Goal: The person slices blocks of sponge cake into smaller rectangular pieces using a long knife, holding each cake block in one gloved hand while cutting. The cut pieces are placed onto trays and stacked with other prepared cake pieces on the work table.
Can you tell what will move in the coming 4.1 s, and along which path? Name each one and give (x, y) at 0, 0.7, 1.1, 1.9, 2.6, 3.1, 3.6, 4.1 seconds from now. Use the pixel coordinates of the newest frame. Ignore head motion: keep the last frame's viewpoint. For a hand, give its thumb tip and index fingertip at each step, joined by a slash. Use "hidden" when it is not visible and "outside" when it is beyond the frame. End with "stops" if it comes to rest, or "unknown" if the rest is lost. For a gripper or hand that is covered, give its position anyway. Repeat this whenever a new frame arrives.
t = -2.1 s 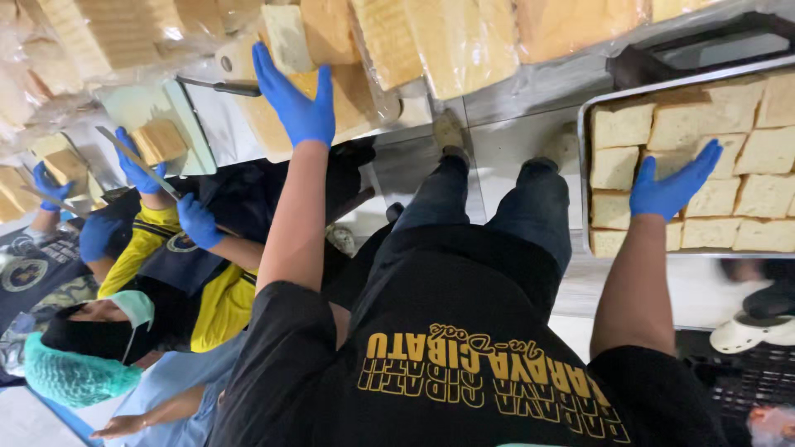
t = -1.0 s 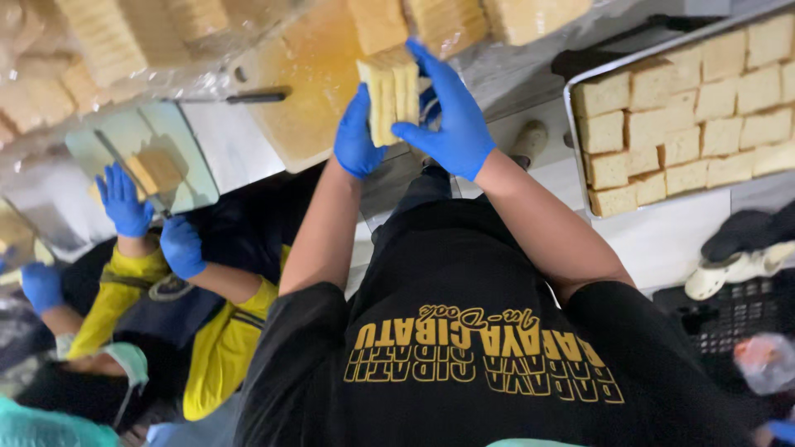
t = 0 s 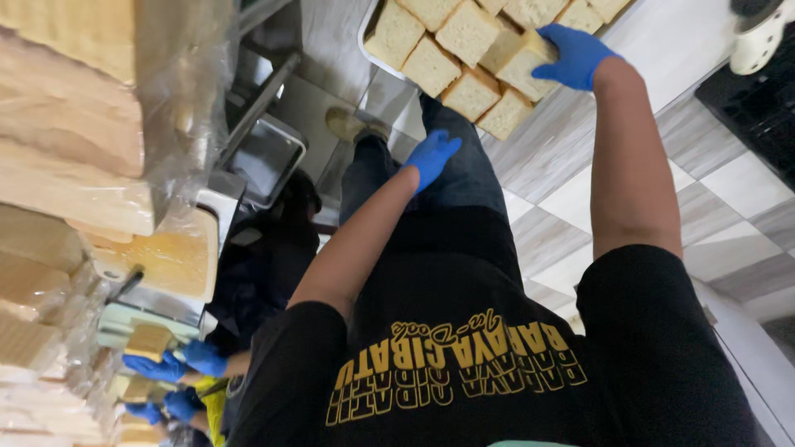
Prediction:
sponge cake piece: (82, 229) (82, 229) (82, 229) (267, 274) (565, 145) (585, 62) (579, 68) (565, 69)
left hand: (469, 130)/(456, 120) (464, 136)/(455, 125) (140, 206)/(63, 210) (303, 268)/(262, 220) (485, 152)/(488, 95) (527, 63)/(564, 14) (513, 93)/(540, 29) (510, 92)/(550, 14)
right hand: (518, 72)/(524, 15) (477, 48)/(489, 3) (510, 17)/outside (319, 259)/(303, 210) (550, 116)/(577, 92) (537, 60)/(581, 55) (529, 67)/(592, 48) (523, 74)/(580, 49)

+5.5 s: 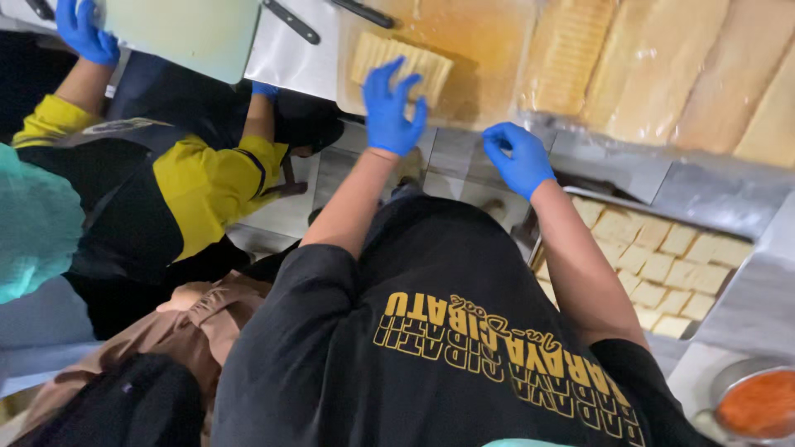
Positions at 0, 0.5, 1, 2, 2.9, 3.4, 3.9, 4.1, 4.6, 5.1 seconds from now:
long black-handled serrated knife: (363, 11) (365, 3) outside (448, 12) (516, 23) (459, 13) (446, 16) (450, 17) (445, 14) (462, 41)
ridged sponge cake piece: (373, 60) (374, 59) (385, 62) (357, 30) (438, 49) (428, 13) (422, 17) (424, 21) (417, 47) (430, 87)
left hand: (420, 98)/(416, 76) (384, 60)/(371, 48) (397, 70)/(375, 41) (330, 12)/outside (403, 23)/(452, 13) (392, 6)/outside (390, 18)/outside (397, 35)/outside (412, 67)/outside (435, 137)/(462, 46)

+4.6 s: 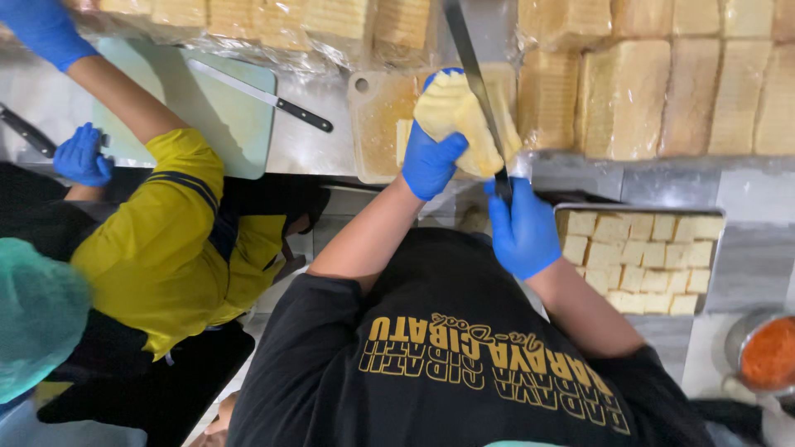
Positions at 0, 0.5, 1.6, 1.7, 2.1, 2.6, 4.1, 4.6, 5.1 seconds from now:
long black-handled serrated knife: (476, 89) (483, 108) (555, 188) (560, 181) (546, 145) (557, 110) (457, 71) (462, 68) (477, 151)
ridged sponge cake piece: (466, 122) (503, 156) hidden hidden (462, 73) stops
ridged sponge cake piece: (418, 137) (418, 137) (418, 137) (422, 134) (437, 120) (490, 149) (437, 82) (444, 94) (430, 112)
left hand: (462, 139)/(456, 79) (502, 196)/(505, 114) unknown
right hand: (497, 200)/(502, 175) (505, 206)/(509, 185) (529, 220)/(522, 217) (530, 223)/(523, 220) (513, 189)/(515, 184) (502, 146)/(524, 130) (472, 196)/(480, 173) (476, 183)/(485, 164) (475, 190)/(484, 168)

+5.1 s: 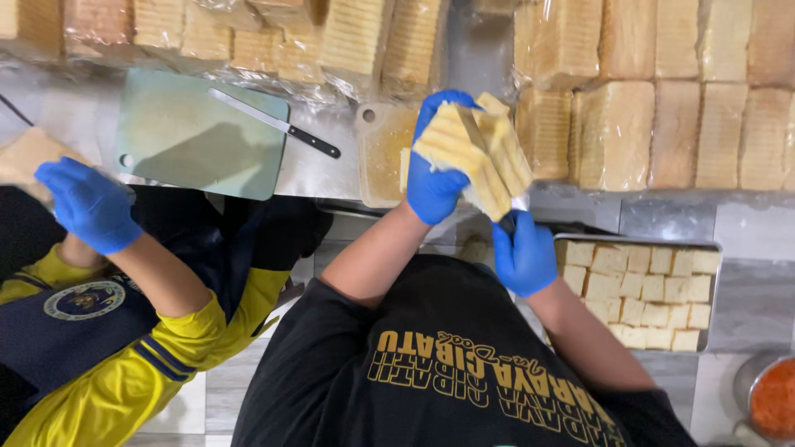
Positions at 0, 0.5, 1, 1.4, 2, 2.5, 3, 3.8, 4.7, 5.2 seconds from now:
long black-handled serrated knife: (499, 186) (537, 171) (570, 158) (620, 178) (540, 172) (496, 161) (524, 135) (467, 132) (502, 142) (502, 179)
ridged sponge cake piece: (475, 155) (498, 185) (428, 131) (474, 164) stops
ridged sponge cake piece: (405, 169) (405, 169) (405, 169) (405, 169) (418, 172) (428, 177) (474, 173) (452, 139) (469, 177) (486, 202)
left hand: (482, 183)/(477, 116) (510, 218)/(500, 141) (437, 136)/(419, 113) (484, 150)/(451, 135) (425, 186)/(390, 161) (401, 174)/(427, 162) (448, 165)/(451, 139) (418, 131)/(445, 98) (484, 212)/(468, 136) (507, 242)/(495, 147)
right hand: (497, 221)/(506, 201) (501, 228)/(499, 198) (541, 232)/(538, 228) (574, 235)/(567, 233) (518, 236)/(517, 226) (466, 212)/(480, 190) (494, 173)/(493, 163) (488, 226)/(489, 216) (507, 247)/(508, 228) (512, 255)/(511, 224)

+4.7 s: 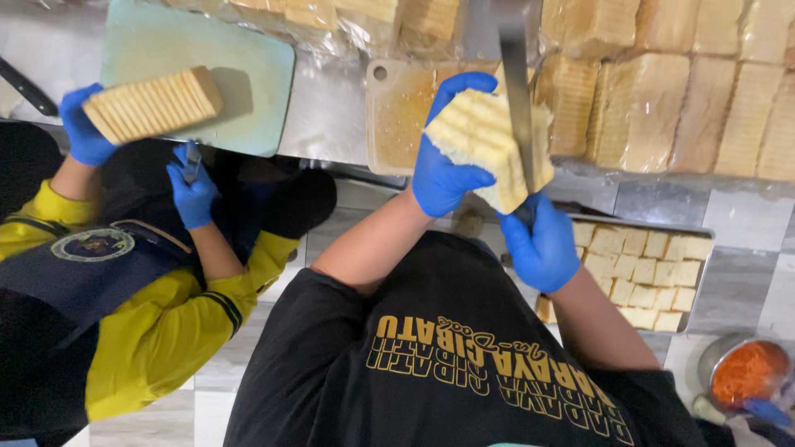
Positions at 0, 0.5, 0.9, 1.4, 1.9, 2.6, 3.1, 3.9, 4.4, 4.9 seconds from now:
long black-handled serrated knife: (518, 106) (514, 148) (499, 139) (598, 145) (514, 136) (431, 126) stops
ridged sponge cake piece: (484, 130) (484, 130) (484, 130) (484, 130) (484, 130) (474, 125) (483, 131) (667, 309) hidden hidden
ridged sponge cake piece: (491, 139) (509, 167) (517, 174) (418, 125) (437, 115) (364, 159) (377, 143) (419, 159) (459, 258) (518, 266)
left hand: (495, 183)/(482, 97) (518, 217)/(513, 110) (519, 217)/(520, 126) (432, 125)/(412, 94) (429, 99)/(441, 93) (346, 143)/(366, 133) (365, 119)/(389, 118) (424, 123)/(439, 139) (465, 241)/(451, 238) (523, 261)/(511, 251)
right hand: (512, 223)/(513, 203) (516, 231)/(517, 198) (505, 226)/(502, 201) (544, 226)/(534, 216) (494, 218)/(496, 205) (445, 123)/(479, 118) (431, 125)/(480, 114) (644, 299)/(646, 303) unknown

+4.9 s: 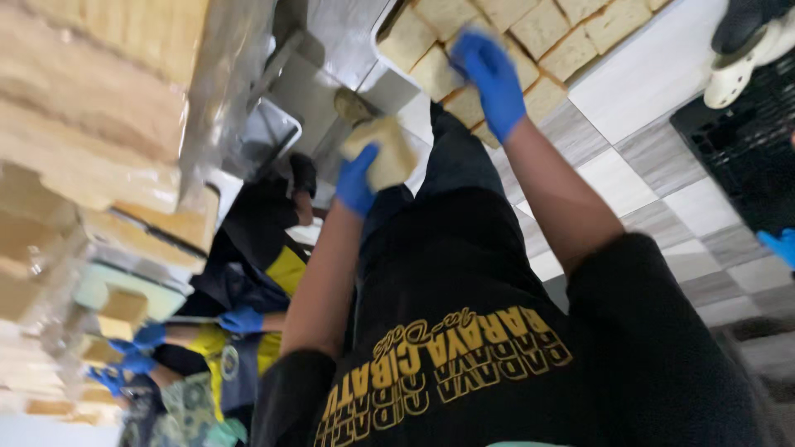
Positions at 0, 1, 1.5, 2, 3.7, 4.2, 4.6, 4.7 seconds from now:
ridged sponge cake piece: hidden hidden (89, 168) (346, 198) hidden (552, 39) (541, 55) (541, 55)
left hand: (374, 146)/(372, 127) (290, 200)/(282, 191) (120, 134)/(47, 151) (315, 199)/(303, 174) (386, 173)/(385, 155) (377, 177)/(375, 162) (348, 175)/(347, 160) (340, 174)/(338, 157)
right hand: (461, 39)/(463, 9) outside (559, 6)/outside (372, 222)/(364, 154) unknown

